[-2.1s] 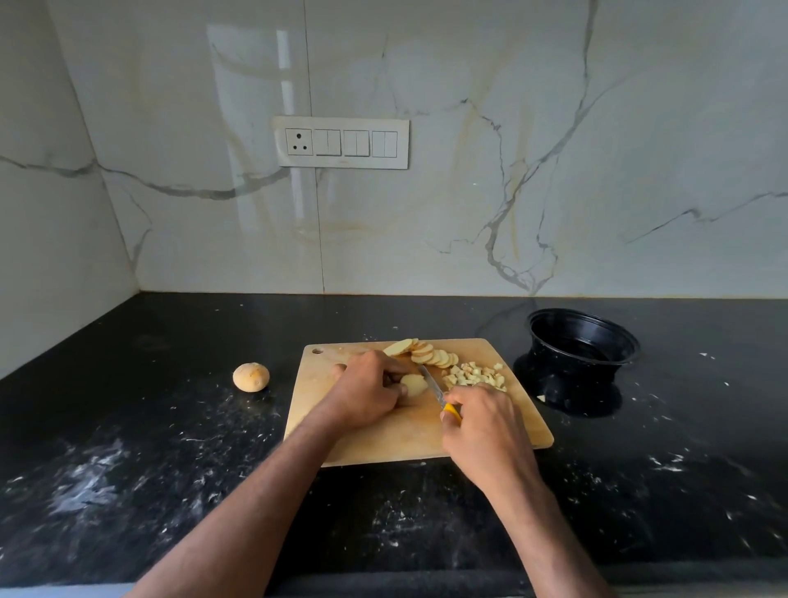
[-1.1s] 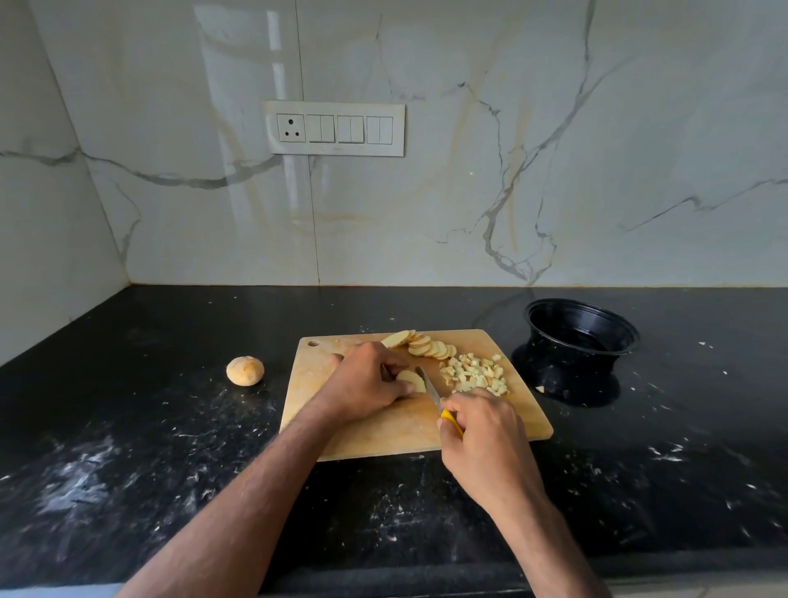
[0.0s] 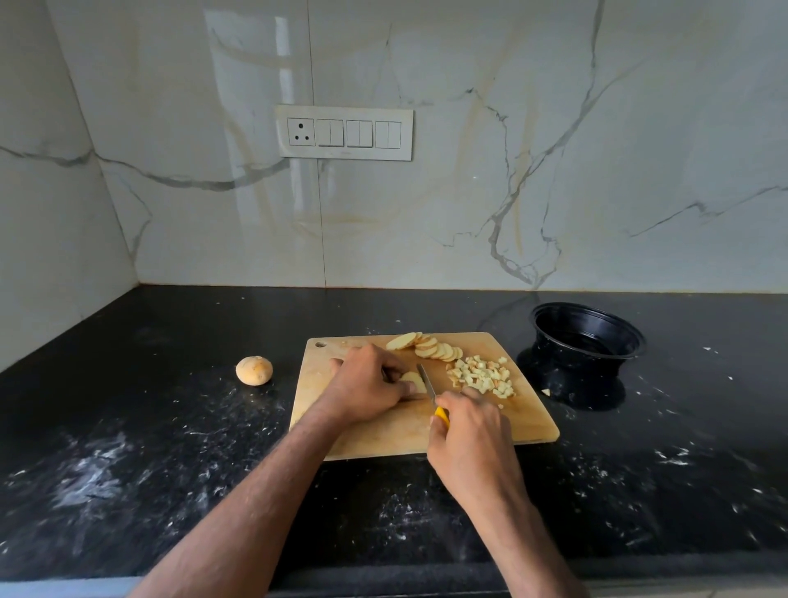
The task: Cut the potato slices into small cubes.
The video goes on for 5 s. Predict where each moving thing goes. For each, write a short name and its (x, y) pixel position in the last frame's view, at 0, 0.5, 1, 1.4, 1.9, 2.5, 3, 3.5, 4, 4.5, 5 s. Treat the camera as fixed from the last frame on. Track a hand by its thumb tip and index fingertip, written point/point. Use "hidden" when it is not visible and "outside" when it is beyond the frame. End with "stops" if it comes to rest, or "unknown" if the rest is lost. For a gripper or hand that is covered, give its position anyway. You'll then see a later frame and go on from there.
yellow-handled knife: (435, 399) (422, 388) (431, 407) (446, 401) (420, 390) (416, 391) (428, 416) (423, 397) (417, 390) (415, 397) (420, 411)
left hand: (412, 378)/(407, 375) (416, 382)/(405, 379) (413, 379)/(408, 372) (407, 388)/(404, 374) (413, 390)/(406, 375) (411, 392)/(407, 381) (406, 388)/(406, 378) (397, 386)/(402, 373) stops
right hand: (432, 408)/(433, 389) (421, 393)/(421, 375) (434, 415)/(426, 406) (449, 411)/(445, 398) (420, 396)/(420, 383) (417, 397)/(416, 385) (432, 425)/(426, 423) (425, 404)/(423, 393) (418, 394)/(418, 384) (414, 404)/(414, 386) (424, 422)/(416, 420)

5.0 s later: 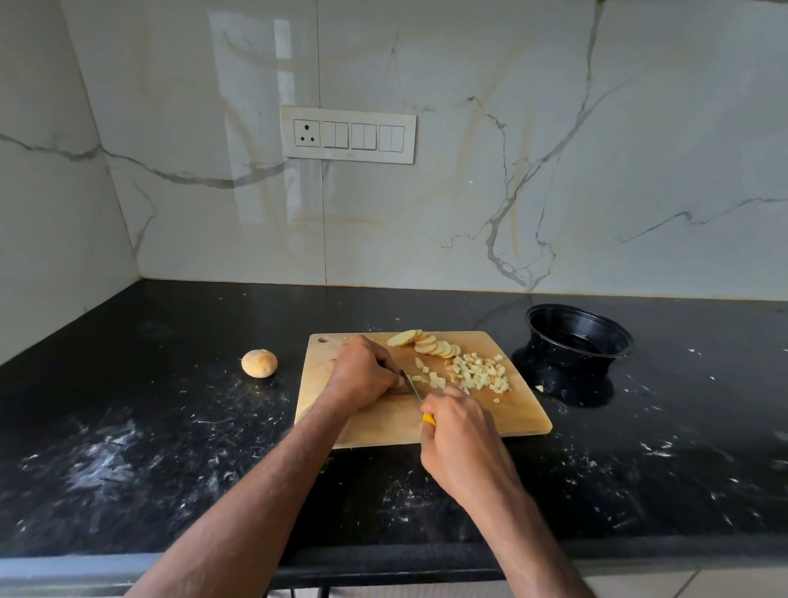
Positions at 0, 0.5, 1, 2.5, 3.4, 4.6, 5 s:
yellow-handled knife: (421, 403) (414, 408) (431, 382) (458, 356) (455, 393) (422, 400) (433, 414)
potato slice: (401, 338) (401, 338) (401, 338) (406, 334) (404, 386) (394, 379) (396, 381)
left hand: (400, 382)/(402, 382) (382, 356)/(389, 363) (389, 362)/(396, 369) (404, 335)/(409, 325) (400, 395)/(415, 374) (407, 378)/(399, 364) (404, 380)/(418, 362)
right hand: (425, 413)/(418, 411) (416, 414)/(411, 409) (430, 385)/(427, 376) (459, 371)/(458, 356) (463, 402)/(458, 401) (428, 409)/(421, 409) (436, 422)/(432, 426)

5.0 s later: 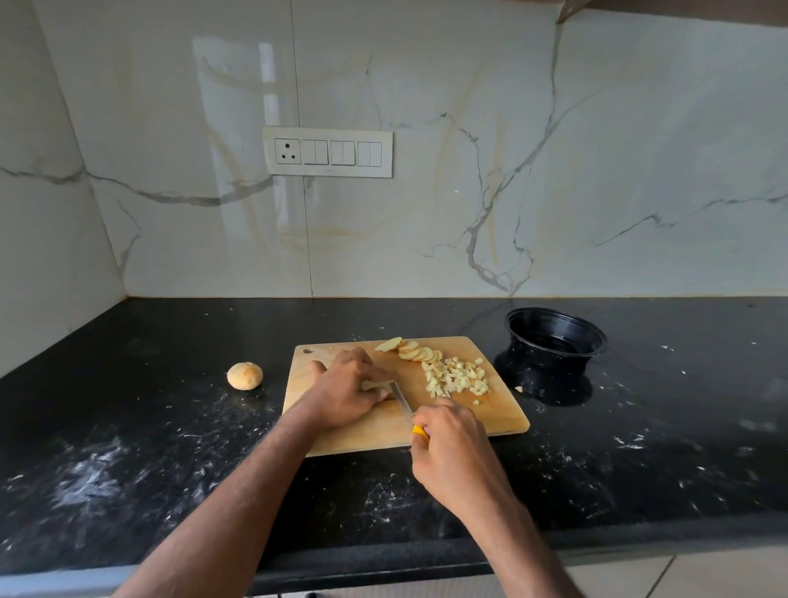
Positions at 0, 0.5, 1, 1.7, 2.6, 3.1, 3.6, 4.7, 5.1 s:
yellow-handled knife: (412, 417) (414, 395) (394, 395) (419, 420) (388, 390) (403, 418) (400, 396) (398, 414) (411, 401)
left hand: (386, 386)/(400, 369) (384, 391)/(380, 348) (384, 389)/(397, 368) (381, 387)/(392, 374) (380, 393)/(380, 358) (381, 387)/(391, 368) (375, 395)/(375, 366) (374, 392)/(380, 375) (369, 396)/(367, 357)
right hand: (416, 425)/(412, 429) (417, 402)/(410, 403) (397, 397)/(391, 388) (425, 432)/(423, 440) (388, 394)/(390, 397) (407, 425)/(403, 434) (402, 402)/(397, 403) (403, 420)/(400, 429) (416, 409)/(410, 412)

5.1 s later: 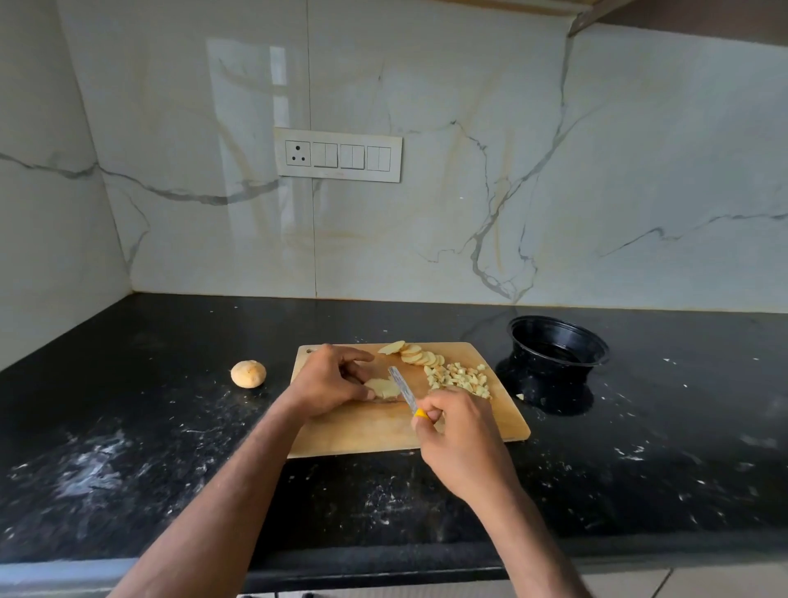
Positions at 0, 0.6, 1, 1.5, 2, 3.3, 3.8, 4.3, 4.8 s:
yellow-handled knife: (414, 404) (389, 397) (408, 391) (424, 390) (421, 392) (402, 390) (430, 407) (400, 394) (399, 402)
potato slice: (383, 388) (381, 387) (387, 388) (391, 390) (399, 388) (390, 386) stops
left hand: (371, 398)/(371, 359) (380, 397)/(378, 368) (359, 372)/(363, 345) (381, 390)/(404, 381) (403, 386)/(394, 379) (388, 383)/(391, 380) (398, 383)/(389, 378) (384, 386)/(386, 387) (384, 387)/(389, 381)
right hand: (418, 413)/(412, 415) (390, 404)/(388, 392) (410, 401)/(408, 391) (426, 402)/(423, 393) (422, 403)/(421, 390) (407, 399)/(401, 387) (434, 415)/(427, 404) (398, 399)/(398, 387) (404, 414)/(398, 413)

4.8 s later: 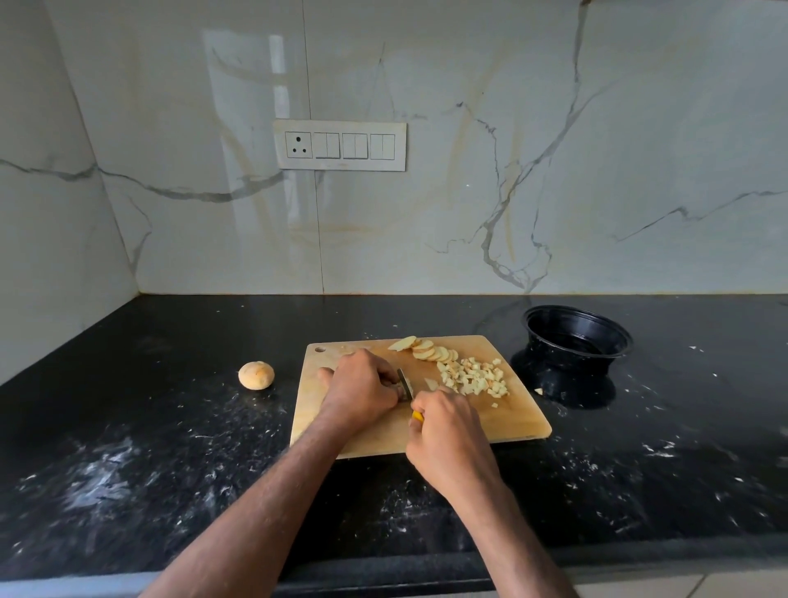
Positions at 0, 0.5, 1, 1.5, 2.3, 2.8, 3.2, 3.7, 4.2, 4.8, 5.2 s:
yellow-handled knife: (412, 402) (441, 413) (414, 409) (439, 400) (421, 396) (418, 398) (416, 400) (411, 400) (407, 389) (418, 386) (410, 394)
potato slice: (400, 388) (402, 387) (370, 373) (370, 374) (395, 384) stops
left hand: (396, 386)/(400, 380) (399, 378)/(405, 375) (370, 361)/(369, 358) (365, 379)/(370, 367) (405, 386)/(392, 374) (405, 383)/(394, 379) stops
right hand: (418, 414)/(412, 413) (450, 423)/(447, 430) (418, 419)/(411, 426) (446, 411)/(440, 418) (421, 410)/(420, 408) (417, 410)/(415, 398) (416, 416)/(414, 404) (419, 412)/(415, 422) (408, 397)/(408, 407) (419, 394)/(416, 396) (409, 404)/(408, 390)

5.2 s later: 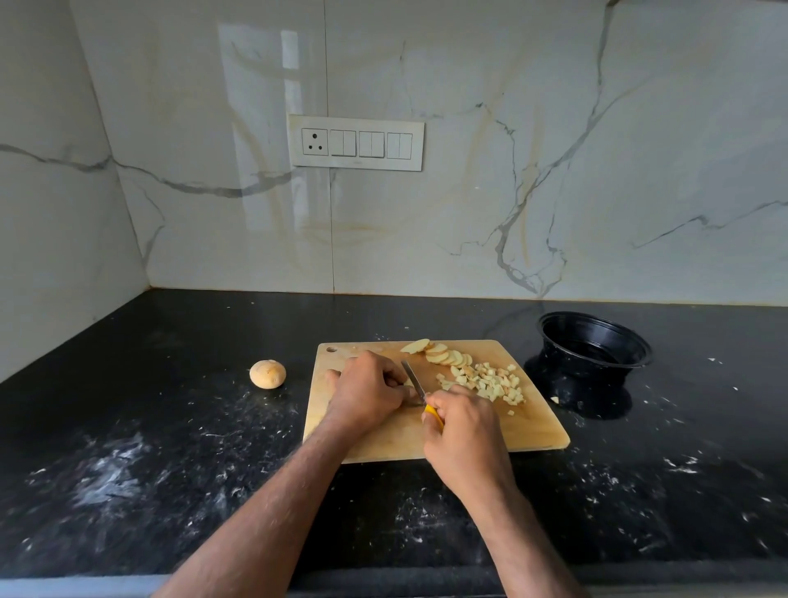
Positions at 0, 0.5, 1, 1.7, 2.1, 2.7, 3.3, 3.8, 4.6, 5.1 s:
yellow-handled knife: (425, 398) (419, 393) (427, 394) (423, 398) (421, 401) (452, 384) (446, 400) (423, 395) (445, 410) (420, 398)
left hand: (414, 385)/(404, 382) (404, 386)/(407, 384) (412, 392)/(407, 390) (404, 387)/(408, 388) (404, 389)/(410, 387) (435, 384)/(397, 390) (403, 391)/(402, 384) stops
right hand: (424, 409)/(423, 394) (423, 401)/(419, 395) (430, 405)/(425, 405) (426, 406)/(421, 405) (419, 406)/(418, 394) (455, 396)/(452, 390) (445, 411)/(444, 394) (425, 400)/(422, 385) (451, 419)/(443, 413) (420, 403)/(417, 391)

